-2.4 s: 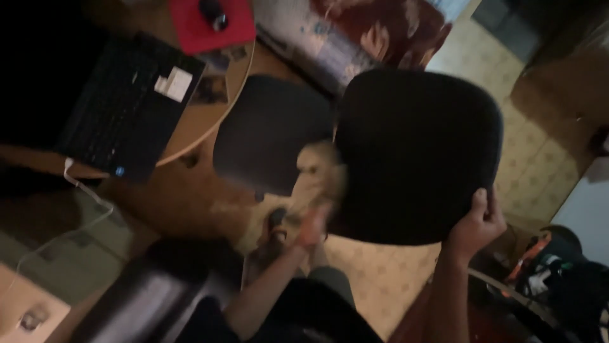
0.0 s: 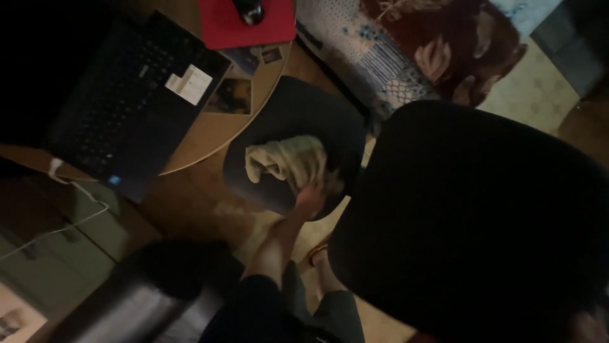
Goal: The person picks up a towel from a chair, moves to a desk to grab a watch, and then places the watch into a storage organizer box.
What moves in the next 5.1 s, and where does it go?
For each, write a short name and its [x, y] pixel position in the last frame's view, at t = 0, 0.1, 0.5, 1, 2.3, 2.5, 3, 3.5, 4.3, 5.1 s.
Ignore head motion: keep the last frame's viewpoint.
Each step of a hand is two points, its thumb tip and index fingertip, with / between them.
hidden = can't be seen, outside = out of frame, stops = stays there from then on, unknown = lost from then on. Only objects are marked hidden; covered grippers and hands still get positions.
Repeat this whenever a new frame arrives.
olive green towel: [293, 162] [281, 178] [335, 296] outside [543, 271] [456, 203] [440, 218] [467, 225] [472, 207] [456, 207]
left hand: [322, 197]/[319, 189] [313, 220]/[314, 211] outside/[360, 325] outside outside [584, 184]/[600, 83] [425, 340]/[417, 313] outside outside outside

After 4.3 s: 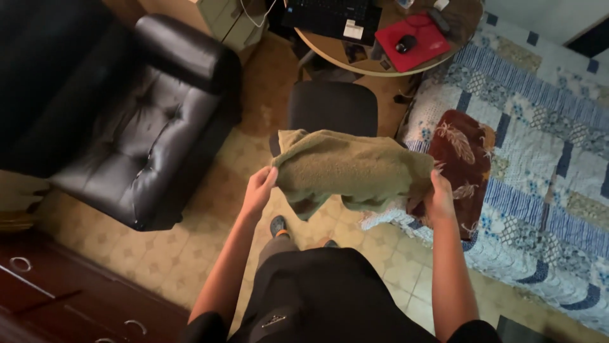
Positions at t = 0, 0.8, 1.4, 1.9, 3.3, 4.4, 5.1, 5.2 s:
olive green towel: [352, 171] [344, 173] [342, 171] [327, 179] stops
left hand: [273, 170]/[277, 180] [273, 151]/[271, 163] [290, 195]/[288, 195] [241, 210]/[237, 210] [180, 93]/[174, 95] [176, 5]/[176, 7] [182, 19]/[183, 21] outside/[174, 1]
right hand: [430, 167]/[419, 172] [414, 153]/[415, 154] [403, 200]/[400, 195] [391, 230]/[390, 236] [219, 69]/[224, 68] outside outside outside

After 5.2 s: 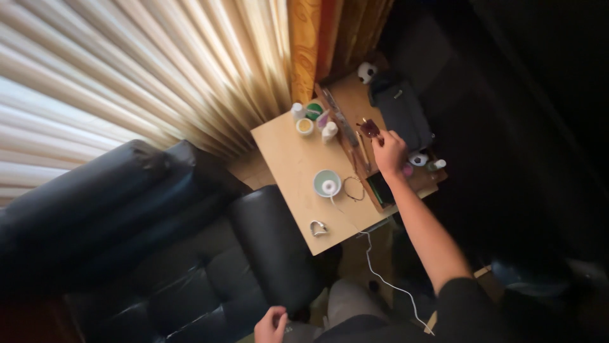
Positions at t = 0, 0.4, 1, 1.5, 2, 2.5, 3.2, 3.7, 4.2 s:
dark tinted sunglasses: [373, 131] [274, 267] outside outside outside outside hidden hidden hidden
left hand: [285, 315]/[285, 312] [267, 317]/[224, 271] outside outside outside outside unknown
right hand: [381, 139]/[378, 139] [268, 284]/[268, 282] outside outside outside outside unknown

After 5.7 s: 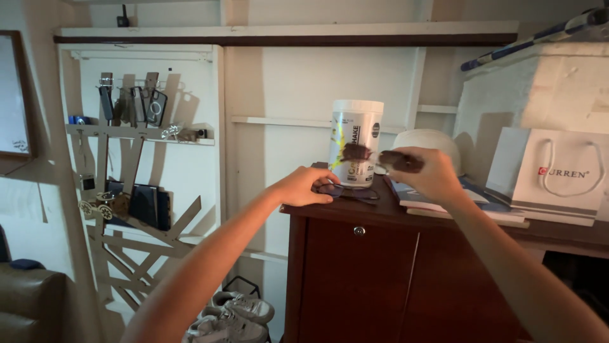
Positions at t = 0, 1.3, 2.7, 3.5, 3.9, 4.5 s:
dark tinted sunglasses: [375, 157] [352, 193] [347, 199] hidden hidden hidden
left hand: [331, 202]/[338, 184] [334, 210]/[331, 185] outside unknown
right hand: [389, 175]/[394, 153] [363, 208]/[361, 195] outside unknown

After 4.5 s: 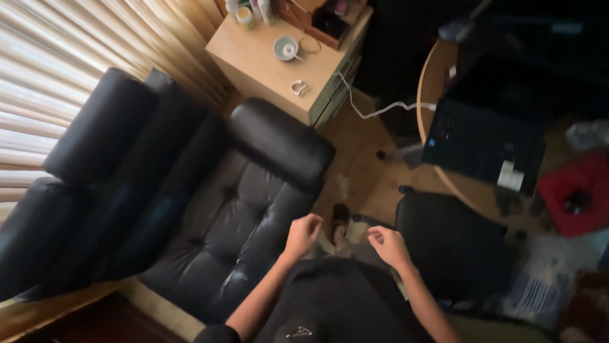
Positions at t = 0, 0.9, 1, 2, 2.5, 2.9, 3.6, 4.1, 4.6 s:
thin beaded bracelet: [310, 45] [310, 45] [310, 45] [302, 41] [299, 97] [291, 119] [292, 142] [300, 127] hidden
silver wristwatch: [300, 88] [300, 88] [300, 88] [300, 88] [300, 88] [300, 88] [299, 84] [309, 121] [371, 161]
left hand: [319, 225]/[321, 222] [282, 155]/[283, 152] [281, 143]/[283, 142] [286, 111]/[287, 111] [294, 84]/[303, 87] [286, 117]/[289, 112] [294, 132]/[294, 132] [312, 119]/[308, 124] [375, 163]/[372, 162]
right hand: [371, 237]/[369, 232] [324, 63]/[326, 69] [324, 48]/[323, 50] [303, 21]/[302, 27] [295, 87]/[293, 87] [298, 97]/[290, 95] [303, 71]/[305, 75] [316, 108]/[317, 105] [382, 162]/[386, 156]

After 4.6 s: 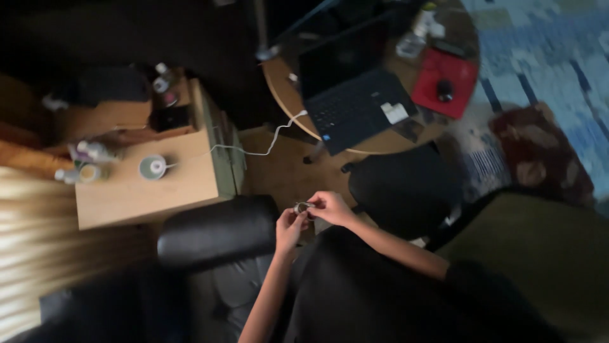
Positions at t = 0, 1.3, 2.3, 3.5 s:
silver wristwatch: [302, 208] [327, 210] [313, 209] [307, 199]
left hand: [305, 212]/[302, 212] [333, 203]/[331, 206] [317, 205]/[313, 208] [308, 196]/[304, 196]
right hand: [309, 209]/[307, 201] [374, 75]/[378, 70] [345, 128]/[345, 124] [336, 153]/[336, 151]

